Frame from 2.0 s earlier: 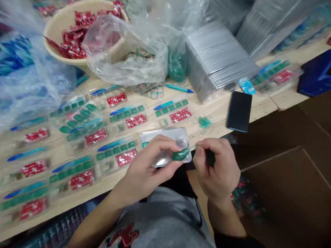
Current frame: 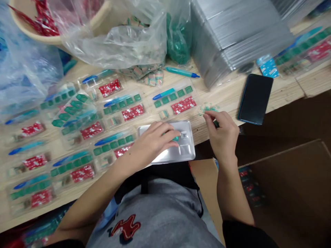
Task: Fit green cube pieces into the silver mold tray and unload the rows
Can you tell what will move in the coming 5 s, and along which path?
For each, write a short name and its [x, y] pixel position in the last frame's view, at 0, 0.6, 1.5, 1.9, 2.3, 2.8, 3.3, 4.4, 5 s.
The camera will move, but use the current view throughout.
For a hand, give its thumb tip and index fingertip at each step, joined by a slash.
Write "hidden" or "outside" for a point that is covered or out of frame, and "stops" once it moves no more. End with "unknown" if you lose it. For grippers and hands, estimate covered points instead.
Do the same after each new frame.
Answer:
green cube piece: [216, 124] [217, 120] [218, 126] [204, 117] [182, 134] [187, 136] stops
left hand: [179, 144]/[180, 136] [179, 140]/[181, 136] [220, 130]/[225, 123] [205, 115]/[211, 111] [179, 130]/[192, 112] [190, 138]/[190, 133] [190, 137]/[192, 132] [186, 140]/[185, 138] [162, 160]/[165, 161]
right hand: [205, 115]/[202, 114] [213, 116]/[207, 115] [236, 105]/[211, 105] [223, 113]/[211, 112] [218, 116]/[212, 113] [220, 122]/[214, 121] [217, 125]/[210, 123] [190, 136]/[188, 138] [185, 138]/[179, 132]

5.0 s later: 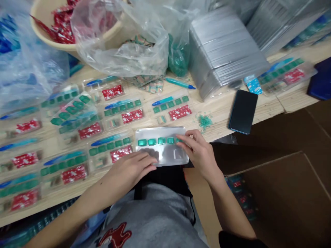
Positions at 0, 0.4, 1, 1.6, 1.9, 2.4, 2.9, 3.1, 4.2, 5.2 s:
clear insert for green row: [161, 143] [162, 142] [161, 141] [154, 141] [160, 140] [118, 106] [122, 105] stops
green cube piece: [170, 141] [170, 141] [168, 140] [165, 139] [172, 138] [127, 103] stops
green cube piece: [179, 141] [180, 141] [178, 140] [177, 138] [184, 138] [135, 100] stops
green cube piece: hidden hidden hidden hidden hidden [185, 139] [156, 149] [146, 156] [200, 143] [181, 140]
left hand: [157, 162]/[159, 164] [157, 160]/[155, 166] [154, 162]/[155, 165] [135, 164]/[141, 161] [132, 180]/[142, 173] [112, 124]/[117, 122] [158, 152]/[161, 143] [145, 157]/[146, 157] [187, 117]/[191, 117] outside
right hand: [179, 143]/[174, 137] [193, 141]/[191, 128] [165, 142]/[163, 137] [184, 145]/[178, 133] [181, 140]/[182, 120] [187, 111]/[177, 112] [172, 123]/[148, 116] [152, 164]/[144, 146] [199, 141]/[189, 133] [188, 143]/[176, 134]

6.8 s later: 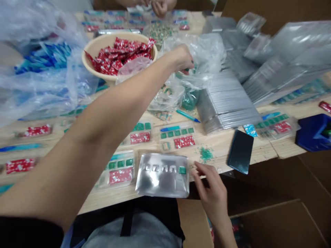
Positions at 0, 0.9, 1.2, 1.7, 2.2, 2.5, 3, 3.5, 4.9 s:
green cube piece: hidden [163, 168] [164, 179] [162, 191] [168, 190] [171, 169] [173, 170] [172, 169] hidden
green cube piece: hidden hidden hidden [173, 194] [182, 192] [185, 174] [201, 172] [192, 169] [165, 166]
left hand: [203, 57]/[202, 59] [158, 177]/[167, 169] [153, 183]/[166, 177] [154, 194]/[153, 201] [162, 186]/[165, 185] [164, 166]/[170, 165] [172, 175]/[176, 168] [172, 175]/[177, 172] [141, 167]/[148, 165]
right hand: [195, 173]/[192, 163] [162, 179]/[162, 159] [162, 186]/[163, 174] [157, 206]/[157, 193] [170, 193]/[171, 191] [174, 171]/[176, 172] [196, 175]/[194, 160] [188, 174]/[187, 160] [166, 170]/[160, 163]

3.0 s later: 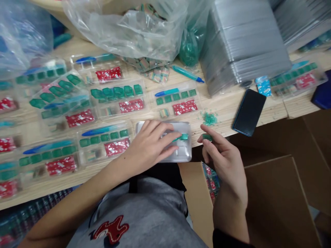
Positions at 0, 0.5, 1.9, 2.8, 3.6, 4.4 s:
green cube piece: [206, 138] [197, 136] [166, 134] [161, 135] hidden [164, 136]
green cube piece: hidden hidden hidden [184, 143] [160, 144] [151, 135]
left hand: [175, 142]/[179, 135] [174, 142]/[180, 139] [138, 135]/[146, 133] [147, 140]/[154, 135] [150, 135]/[158, 134] [156, 140]/[152, 133]
right hand: [203, 140]/[200, 125] [193, 140]/[191, 126] [168, 137]/[160, 131] [186, 121]/[165, 120] [168, 130]/[156, 118] [219, 127]/[205, 115]

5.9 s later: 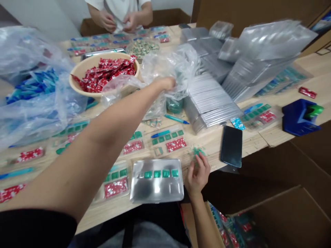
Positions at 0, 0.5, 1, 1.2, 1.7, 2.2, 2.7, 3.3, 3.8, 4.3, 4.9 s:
silver mold tray stack: [157, 180] [157, 180] [157, 180] [157, 180] [157, 180] [159, 177] [167, 174] [164, 175] [173, 172] [171, 171] [169, 169]
clear insert for green row: [157, 174] [157, 174] [157, 174] [157, 174] [157, 174] [159, 171] [168, 168] [164, 168] [175, 161] [176, 160] [178, 160]
clear insert for green row: [74, 139] [74, 139] [74, 139] [74, 139] [74, 139] [74, 139] [74, 139] [74, 139] [74, 139] [75, 147] [64, 143]
green cube piece: [175, 173] [175, 173] [175, 173] [175, 173] [175, 173] [175, 171] [176, 169] [175, 169] [185, 160] [179, 161] [172, 164]
green cube piece: [166, 174] [166, 174] [166, 174] [166, 174] [166, 174] hidden hidden [166, 170] [175, 161] [171, 163] [165, 165]
green cube piece: [157, 174] [157, 174] [157, 174] [157, 174] [157, 174] hidden hidden [158, 170] [167, 162] [162, 164] [156, 166]
green cube piece: [148, 175] [148, 175] [148, 175] [148, 175] [148, 175] hidden hidden [151, 170] [159, 164] hidden hidden
green cube piece: hidden [173, 75] [160, 162] [159, 170] [137, 207] [141, 171] [141, 171] [142, 171] [149, 165] [143, 167] [134, 171]
right hand: [192, 162]/[194, 154] [194, 162]/[195, 153] [167, 176]/[161, 167] [160, 181]/[156, 180] [138, 208]/[138, 210] [136, 176]/[137, 171] [135, 172]/[136, 178] [169, 172]/[165, 160] [178, 181]/[181, 168] unknown

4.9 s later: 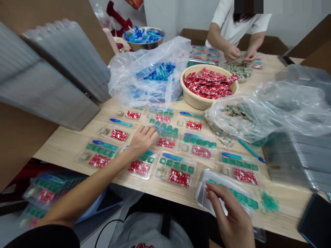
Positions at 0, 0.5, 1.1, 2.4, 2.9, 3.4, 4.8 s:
clear insert for green row: [163, 126] [184, 181] [199, 168] [131, 106] [131, 110] stops
plastic bag of blue pens: [150, 74] [150, 74] [150, 63] [146, 74] stops
left hand: [155, 134]/[156, 138] [155, 185]/[156, 195] [131, 85]/[135, 78] [119, 108]/[122, 107] [117, 106]/[117, 100] [121, 129]/[116, 116] [173, 185]/[173, 183]
right hand: [208, 194]/[204, 186] [185, 166]/[176, 147] [201, 156]/[190, 142] [141, 108]/[138, 104] [143, 109]/[138, 102] [222, 147]/[217, 146] [204, 151]/[198, 148]

